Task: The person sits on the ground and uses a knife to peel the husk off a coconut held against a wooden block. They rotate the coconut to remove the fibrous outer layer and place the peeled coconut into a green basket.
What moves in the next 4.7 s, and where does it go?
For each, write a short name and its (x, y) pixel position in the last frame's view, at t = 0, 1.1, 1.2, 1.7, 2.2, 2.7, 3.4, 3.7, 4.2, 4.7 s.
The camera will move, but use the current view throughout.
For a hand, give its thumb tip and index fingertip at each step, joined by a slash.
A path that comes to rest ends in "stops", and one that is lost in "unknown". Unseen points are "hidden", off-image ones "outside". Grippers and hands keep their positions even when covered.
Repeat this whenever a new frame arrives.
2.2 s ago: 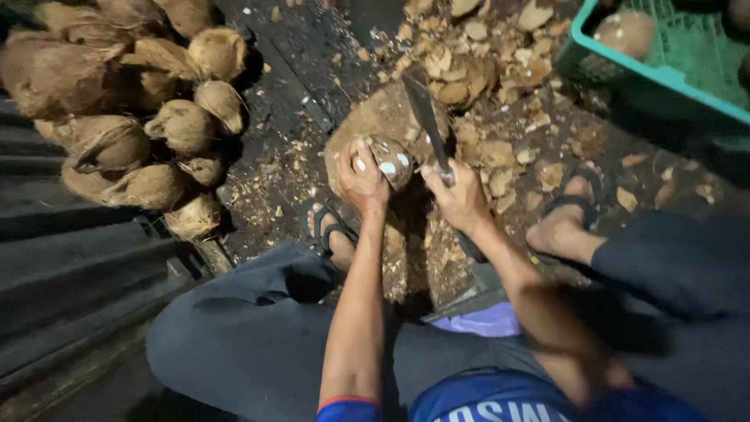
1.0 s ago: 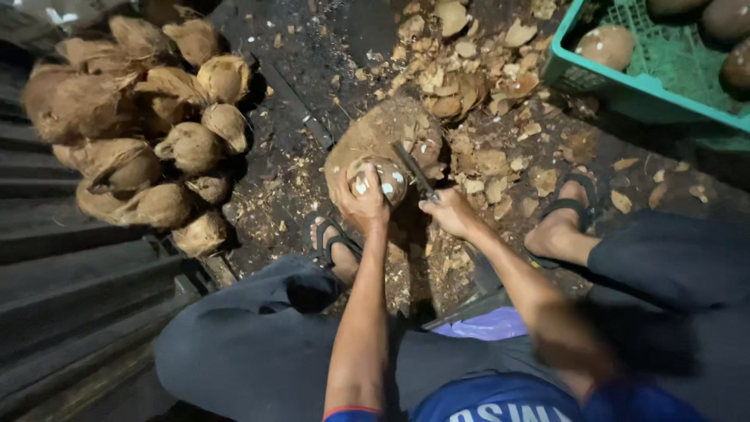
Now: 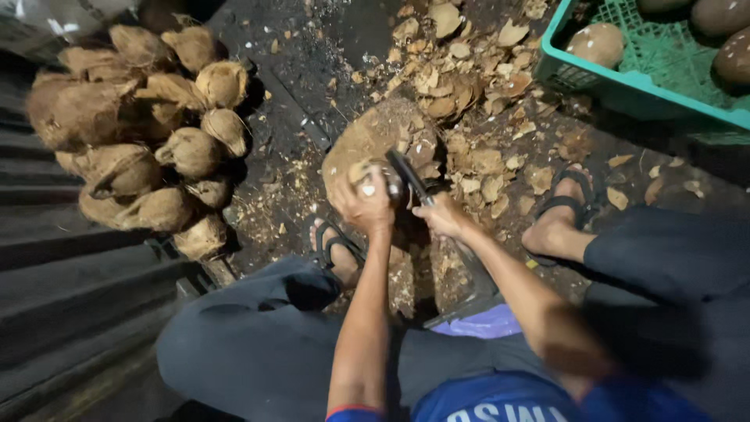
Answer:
dark steel cleaver knife: (408, 177) (416, 151) (413, 146) (420, 127) (397, 161) (399, 173) (414, 139) (399, 171) (407, 173) (418, 171)
left hand: (378, 169)/(348, 172) (357, 157)/(352, 161) (353, 157)/(353, 165) (353, 160)/(349, 165) (355, 161)/(351, 165) (358, 162)/(353, 168) (344, 159)/(347, 167) (344, 164)/(345, 170) stops
right hand: (417, 212)/(426, 221) (424, 201)/(429, 189) (429, 185)/(433, 182) (423, 178)/(429, 188) (413, 201)/(419, 205) (414, 204)/(423, 214) (418, 185)/(429, 199) (410, 216)/(413, 218) (425, 212)/(432, 221) (422, 207)/(429, 220)

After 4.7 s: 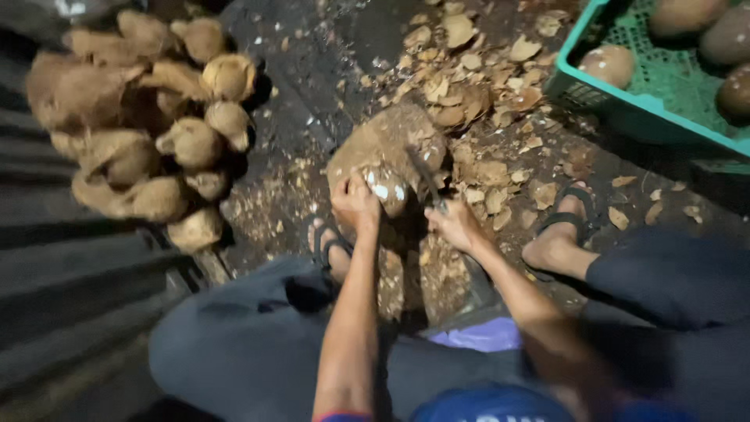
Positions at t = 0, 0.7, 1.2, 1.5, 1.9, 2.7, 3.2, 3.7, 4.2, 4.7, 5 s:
partly shelled brown coconut: (380, 190) (373, 183) (363, 182) (370, 182) (377, 181) (382, 185) (359, 185) (371, 181) (360, 180) (378, 181) (378, 181)
dark steel cleaver knife: (424, 177) (420, 174) (423, 169) (415, 162) (419, 151) (413, 175) (427, 149) (408, 161) (409, 173) (431, 156) (413, 159)
left hand: (354, 169)/(353, 177) (338, 154)/(335, 159) (370, 164)/(339, 153) (361, 160)/(340, 156) (370, 164)/(347, 158) (384, 173)/(361, 159) (339, 165)/(328, 163) (364, 166)/(342, 161) (359, 160)/(326, 154) (374, 164)/(357, 156) (370, 160)/(357, 156)
right hand: (426, 213)/(432, 227) (424, 208)/(428, 217) (426, 202)/(434, 212) (418, 202)/(427, 208) (419, 197)/(428, 206) (417, 212)/(431, 223) (424, 194)/(434, 209) (414, 200)/(422, 212) (411, 209)/(418, 218) (434, 196)/(439, 197) (420, 199)/(426, 208)

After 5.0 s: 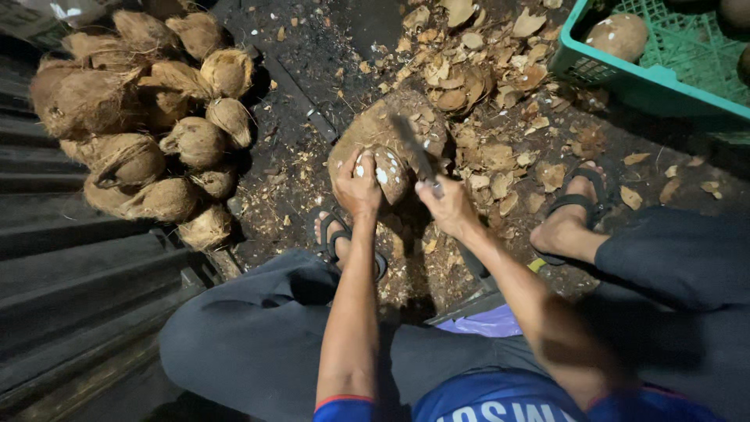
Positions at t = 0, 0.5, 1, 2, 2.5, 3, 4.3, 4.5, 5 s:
dark steel cleaver knife: (414, 151) (417, 169) (402, 160) (415, 133) (416, 136) (415, 170) (409, 153) (415, 169) (420, 172)
left hand: (371, 154)/(358, 150) (370, 156)/(358, 151) (365, 155)/(357, 153) (365, 159)/(359, 155) (371, 162)/(358, 159) (380, 158)/(338, 146) (362, 151)/(348, 153) stops
right hand: (422, 192)/(429, 201) (424, 202)/(431, 212) (413, 197)/(425, 206) (416, 180)/(426, 192) (424, 185)/(436, 197) (433, 211)/(441, 220) (415, 195)/(423, 203) (422, 200)/(430, 211) (423, 206)/(432, 218)

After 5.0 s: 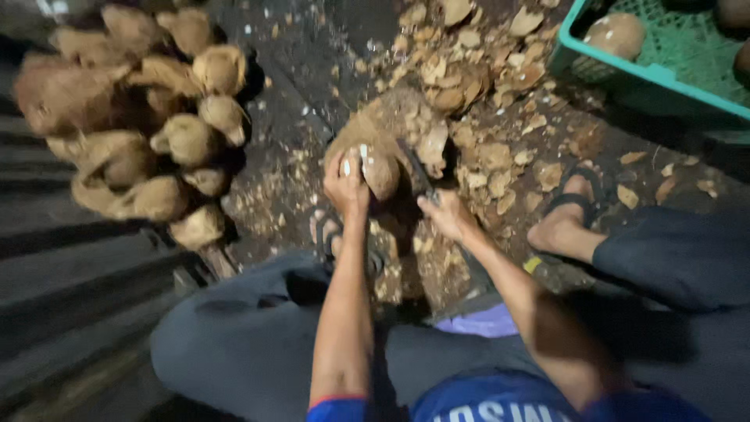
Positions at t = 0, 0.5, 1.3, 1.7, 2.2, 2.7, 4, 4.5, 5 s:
partly shelled brown coconut: (369, 172) (371, 173) (376, 180) (374, 178) (378, 174) (391, 169) (396, 174) (393, 170) (383, 163)
dark steel cleaver knife: (417, 170) (409, 167) (422, 166) (428, 150) (395, 175) (388, 190) (411, 172) (424, 163) (412, 162)
left hand: (354, 150)/(342, 150) (366, 150)/(353, 144) (387, 163)/(338, 159) (397, 162)/(359, 158) (350, 165)/(341, 159) (358, 152)/(360, 156) (361, 153)/(368, 158) (364, 148)/(367, 156) (371, 146)/(351, 137)
right hand: (421, 204)/(430, 216) (416, 201)/(425, 214) (438, 194)/(448, 197) (435, 193)/(447, 201) (423, 208)/(433, 213) (426, 220)/(436, 218) (430, 208)/(439, 214) (435, 206)/(444, 216) (421, 201)/(432, 211)

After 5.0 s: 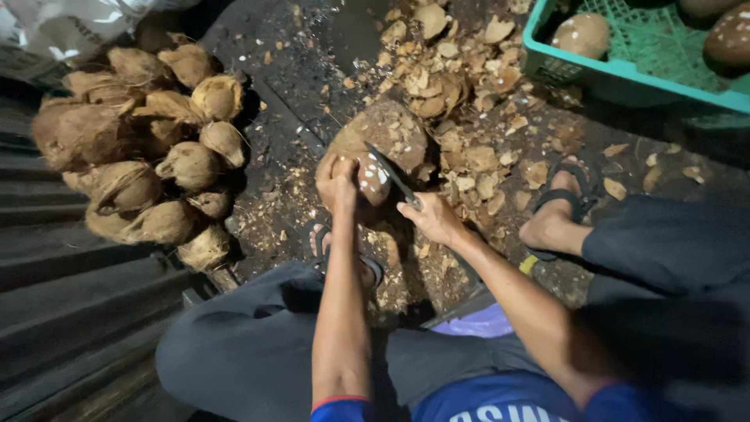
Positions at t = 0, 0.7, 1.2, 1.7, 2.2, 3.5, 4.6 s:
dark steel cleaver knife: (393, 173) (398, 146) (401, 151) (403, 171) (411, 150) (412, 167) (394, 161)
left hand: (354, 161)/(336, 155) (345, 155)/(337, 161) (353, 154)/(339, 157) (357, 162)/(335, 164) (359, 161)/(351, 159) stops
right hand: (404, 209)/(416, 218) (403, 190)/(413, 202) (406, 189)/(419, 205) (409, 202)/(420, 213) (420, 188)/(427, 196) (420, 201)/(431, 210) (402, 199)/(410, 204)

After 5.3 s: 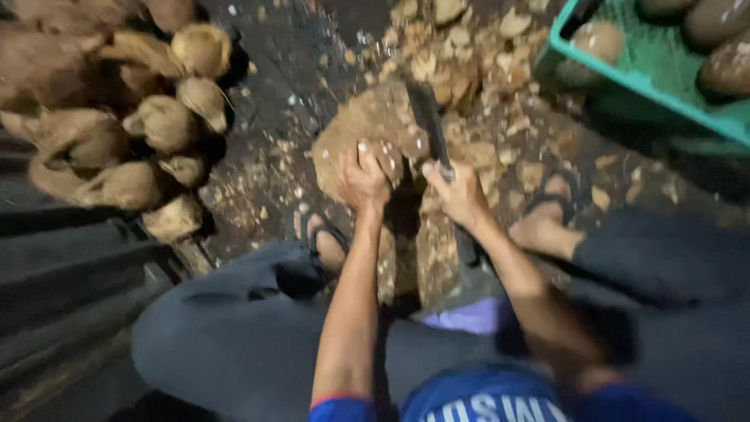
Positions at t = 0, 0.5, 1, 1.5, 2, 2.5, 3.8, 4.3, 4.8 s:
dark steel cleaver knife: (429, 125) (441, 119) (419, 166) (410, 162) (404, 162) (424, 124) (425, 140) (411, 137) (407, 162)
left hand: (363, 149)/(358, 143) (365, 145)/(359, 138) (365, 151)/(357, 141) (356, 151)/(350, 143) (347, 146)/(343, 148) (354, 147)/(346, 140) (354, 150)/(352, 149) (357, 146)/(353, 143) (386, 154)/(338, 152)
right hand: (424, 172)/(435, 188) (429, 164)/(435, 184) (412, 193)/(419, 202) (408, 197)/(417, 207) (404, 199)/(413, 207) (431, 171)/(443, 187) (423, 183)/(434, 196) (412, 184)/(423, 196) (419, 196)/(423, 213)

